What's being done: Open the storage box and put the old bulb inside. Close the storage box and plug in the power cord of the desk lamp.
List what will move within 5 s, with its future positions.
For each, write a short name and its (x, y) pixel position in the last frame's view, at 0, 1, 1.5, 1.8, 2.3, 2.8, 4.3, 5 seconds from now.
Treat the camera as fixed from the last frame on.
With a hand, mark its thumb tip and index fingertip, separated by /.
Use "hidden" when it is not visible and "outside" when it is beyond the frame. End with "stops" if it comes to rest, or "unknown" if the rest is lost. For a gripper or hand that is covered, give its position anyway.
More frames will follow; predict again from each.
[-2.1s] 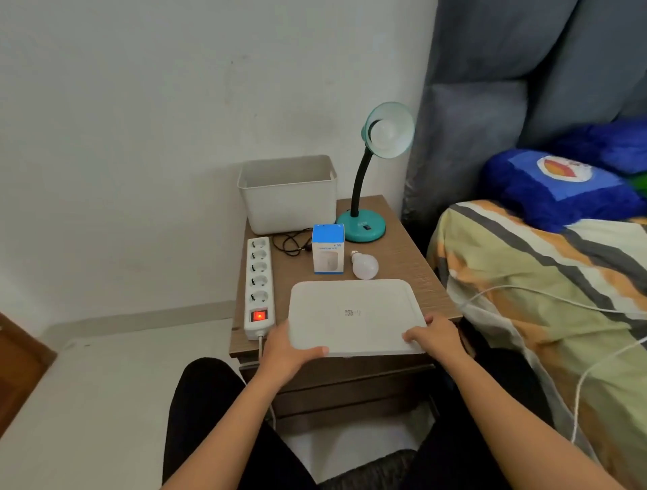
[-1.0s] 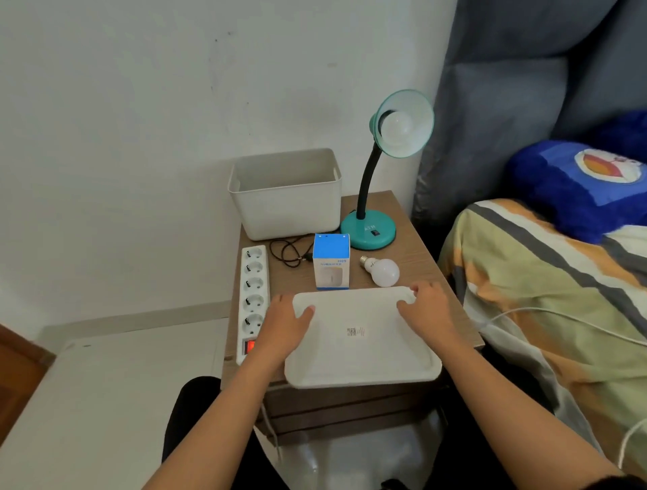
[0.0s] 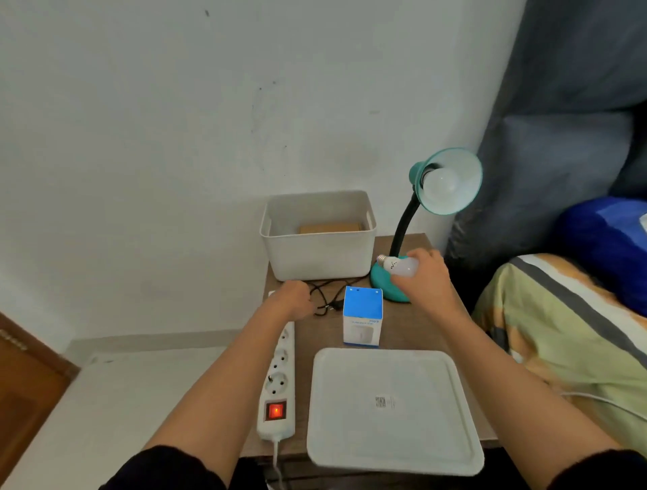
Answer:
white storage box lid: (391, 408) (391, 408) (391, 408) (391, 408) (388, 393) (383, 390) (314, 222) (315, 216)
white light bulb: (400, 266) (331, 221) (333, 223) (326, 224) (326, 224) hidden hidden hidden
left hand: (312, 305)/(304, 311) (305, 229)/(304, 231) (303, 223)/(306, 227) (298, 205)/(299, 208) (339, 369)/(321, 346) (348, 402)/(308, 372) (281, 226)/(257, 213) (282, 214)/(257, 202)
right hand: (393, 275)/(407, 254) (330, 227)/(339, 215) (332, 220)/(343, 206) (348, 199)/(354, 188) (426, 337)/(435, 320) (427, 401)/(459, 378) (342, 211)/(365, 189) (348, 207)/(366, 192)

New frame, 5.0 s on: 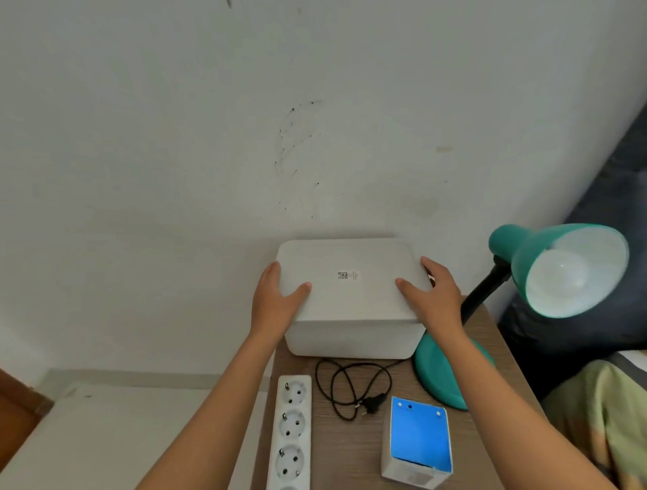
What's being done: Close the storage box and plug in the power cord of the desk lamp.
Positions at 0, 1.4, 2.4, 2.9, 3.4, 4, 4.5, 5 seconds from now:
black lamp power cord with plug: (371, 403) (371, 403) (371, 403) (371, 403) (373, 405) (360, 416) (313, 389) (299, 390)
left hand: (308, 280)/(276, 258) (307, 271)/(276, 261) (295, 331)/(266, 311) (316, 454)/(280, 404) (315, 436)/(276, 393) (316, 441)/(276, 395) (319, 440)/(276, 393) (322, 450)/(277, 394)
right hand: (398, 277)/(422, 256) (415, 274)/(430, 262) (405, 311)/(420, 287) (339, 427)/(359, 395) (362, 405)/(389, 388) (360, 396)/(359, 395) (312, 376)/(319, 366) (293, 384)/(299, 376)

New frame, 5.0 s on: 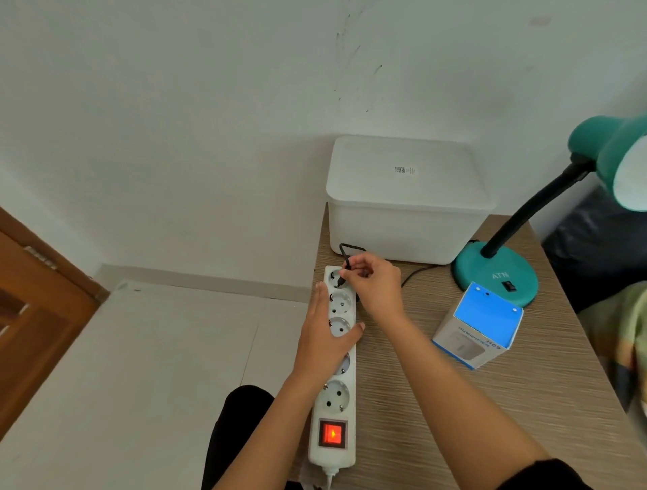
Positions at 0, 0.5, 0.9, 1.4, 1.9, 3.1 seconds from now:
left hand: (366, 323)/(324, 278) (364, 323)/(322, 279) (364, 323)/(322, 280) (488, 268)/(465, 232) (555, 300)/(527, 269) (507, 290)/(467, 264)
right hand: (340, 269)/(345, 263) (332, 279)/(341, 271) (334, 279)/(338, 271) (526, 259)/(515, 248) (578, 285)/(568, 271) (505, 279)/(523, 252)

